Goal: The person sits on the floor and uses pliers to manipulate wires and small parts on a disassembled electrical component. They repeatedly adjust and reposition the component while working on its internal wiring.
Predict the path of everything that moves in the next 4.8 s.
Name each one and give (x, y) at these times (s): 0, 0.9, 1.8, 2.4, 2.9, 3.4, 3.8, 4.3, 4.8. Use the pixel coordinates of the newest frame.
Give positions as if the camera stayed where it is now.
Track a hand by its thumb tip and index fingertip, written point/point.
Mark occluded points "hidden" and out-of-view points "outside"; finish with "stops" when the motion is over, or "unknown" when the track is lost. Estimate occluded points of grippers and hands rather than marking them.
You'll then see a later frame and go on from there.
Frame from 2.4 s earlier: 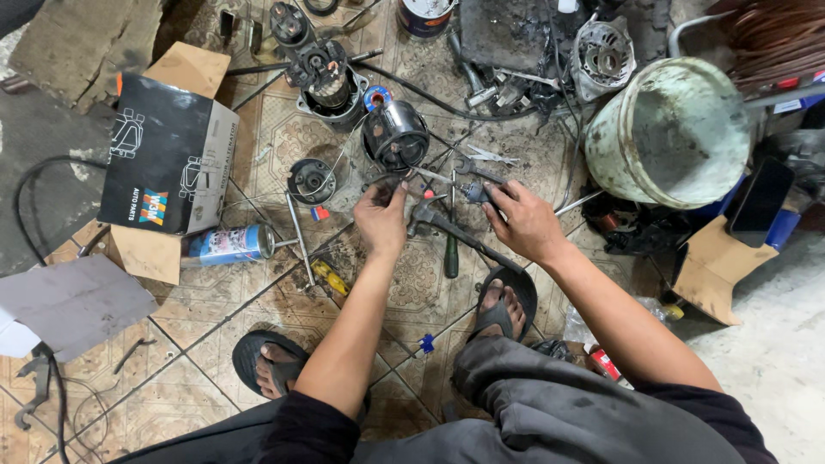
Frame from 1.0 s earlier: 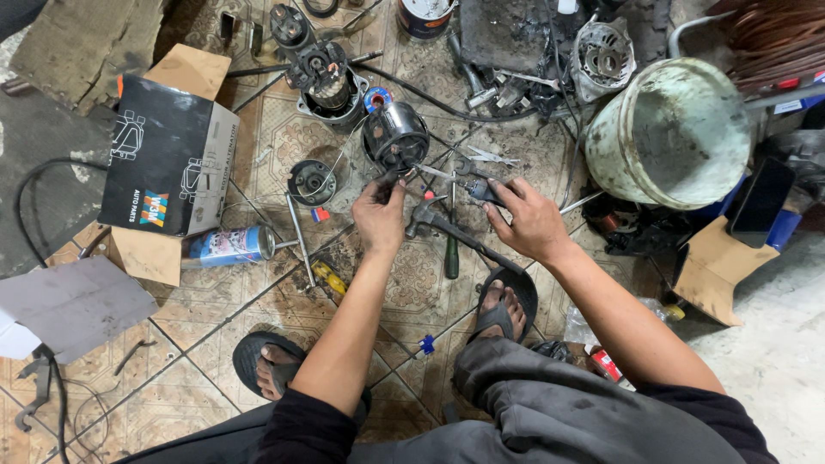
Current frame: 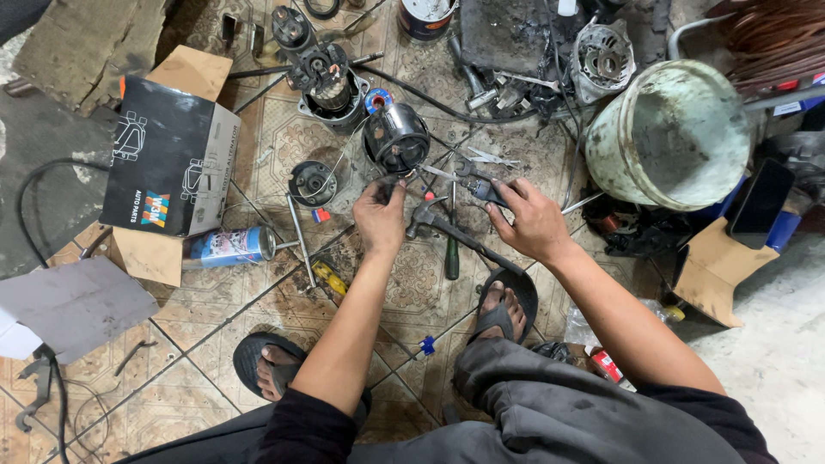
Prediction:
dark-handled pliers: (387, 188) (388, 192) (388, 193) (388, 193) (388, 195) (388, 195) (375, 193) (410, 200) (394, 202)
left hand: (401, 184)/(399, 182) (401, 185)/(399, 181) (402, 187)/(400, 183) (401, 187)/(399, 184) (402, 188)/(400, 183) (401, 188)/(399, 184) (387, 188)/(384, 188) (425, 199)/(417, 186) (401, 176)/(357, 135)

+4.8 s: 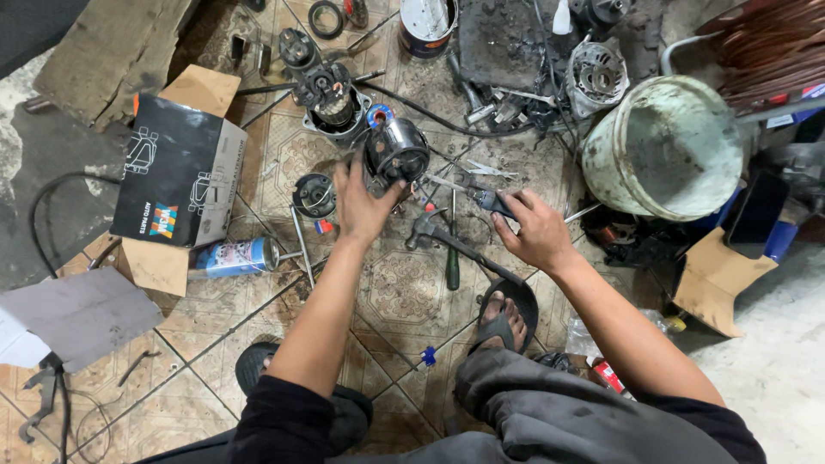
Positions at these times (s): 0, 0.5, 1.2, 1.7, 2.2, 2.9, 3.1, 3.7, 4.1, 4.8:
soldering iron with dark handle: (485, 198) (489, 202) (495, 212) (485, 201) (487, 207) (482, 206) (480, 204) (476, 196) (477, 195) (479, 189)
left hand: (401, 187)/(358, 146) (401, 169)/(373, 125) (409, 165)/(398, 112) (388, 180)/(373, 124) (385, 164)/(392, 118) (396, 217)/(390, 204) (401, 225)/(398, 214) (396, 210)/(389, 203) (399, 208)/(392, 202) (401, 204)/(392, 198)

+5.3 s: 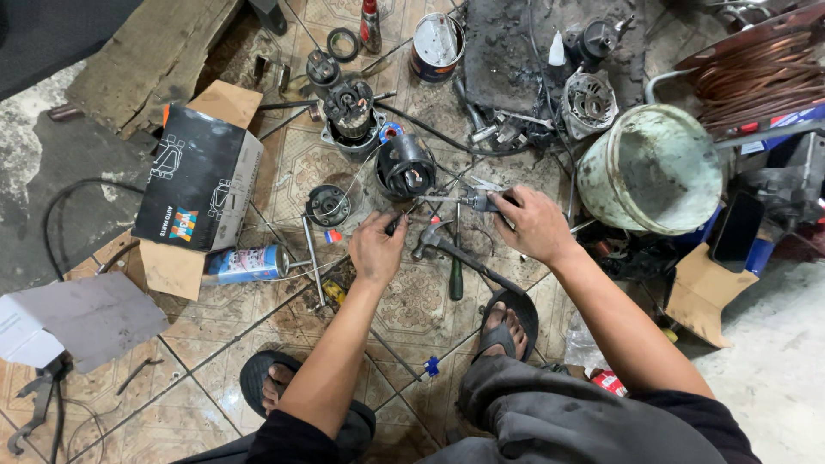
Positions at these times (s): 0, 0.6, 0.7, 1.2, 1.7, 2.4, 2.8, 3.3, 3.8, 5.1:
dark-handled pliers: (394, 223) (396, 223) (396, 223) (395, 225) (396, 224) (396, 222) (388, 233) (404, 216) (404, 228) (397, 261)
left hand: (404, 218)/(398, 213) (405, 219)/(398, 213) (405, 219)/(398, 213) (404, 222)/(398, 217) (405, 220)/(399, 212) (405, 218)/(398, 211) (396, 227)/(388, 228) (424, 209)/(422, 208) (423, 222)/(419, 221) (406, 265)/(396, 256)

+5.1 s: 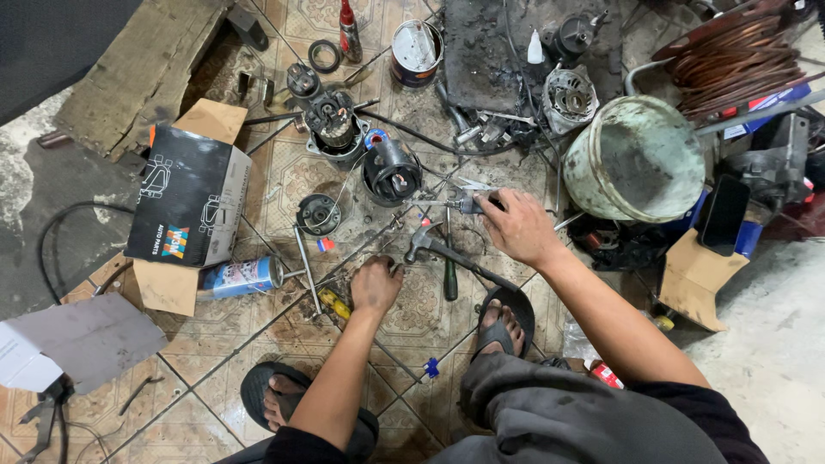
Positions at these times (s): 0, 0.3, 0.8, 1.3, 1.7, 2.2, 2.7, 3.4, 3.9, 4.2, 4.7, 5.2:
soldering iron with dark handle: (468, 205) (465, 204) (475, 206) (504, 234) (507, 237) (489, 234) (466, 232) (447, 225) (435, 208) (430, 203) (456, 214) (479, 226)
dark-handled pliers: (392, 267) (392, 267) (372, 253) (380, 221) (387, 213) (382, 222) (357, 228) (357, 218) (353, 221) (350, 221) (338, 239) (347, 240)
left hand: (401, 270)/(391, 261) (402, 269)/(390, 262) (383, 258)/(374, 252) (385, 237)/(388, 230) (396, 230)/(398, 223) (392, 228)/(383, 224) (374, 221)/(368, 213) (370, 215)/(363, 207) (362, 211)/(361, 208) (357, 212)/(358, 205) (354, 228)/(340, 228) (362, 235)/(357, 235)
right hand: (484, 221)/(477, 198) (484, 222)/(478, 199) (492, 223)/(490, 200) (511, 249)/(516, 227) (514, 252)/(517, 231) (498, 250)/(499, 228) (478, 246)/(479, 223) (458, 239)/(460, 214) (443, 224)/(446, 200) (439, 218)/(442, 192) (464, 228)/(473, 205) (486, 242)/(493, 218)

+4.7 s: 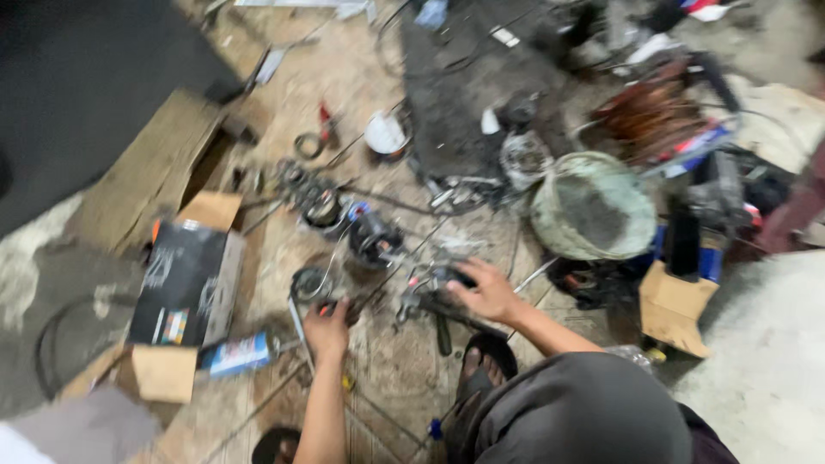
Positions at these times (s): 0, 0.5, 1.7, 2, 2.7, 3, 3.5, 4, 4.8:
soldering iron with dark handle: (441, 273) (446, 282) (491, 273) (481, 275) (456, 299) stops
dark-handled pliers: (331, 309) (341, 310) (345, 320) (377, 325) (386, 318) (349, 296) (351, 293) (330, 282) (333, 284)
left hand: (346, 296)/(333, 298) (354, 303)/(349, 304) (357, 314)/(354, 311) (397, 336)/(387, 330) (398, 321)/(390, 309) (366, 297)/(356, 276) (369, 297)/(355, 273) (348, 277)/(349, 274) (356, 287)/(352, 277)
right hand: (450, 285)/(455, 263) (472, 296)/(475, 273) (499, 285)/(507, 272) (498, 286)/(507, 268) (440, 306)/(428, 271) (374, 292)/(367, 273) (371, 280)/(383, 274) (366, 285)/(359, 260) (372, 289)/(369, 276)

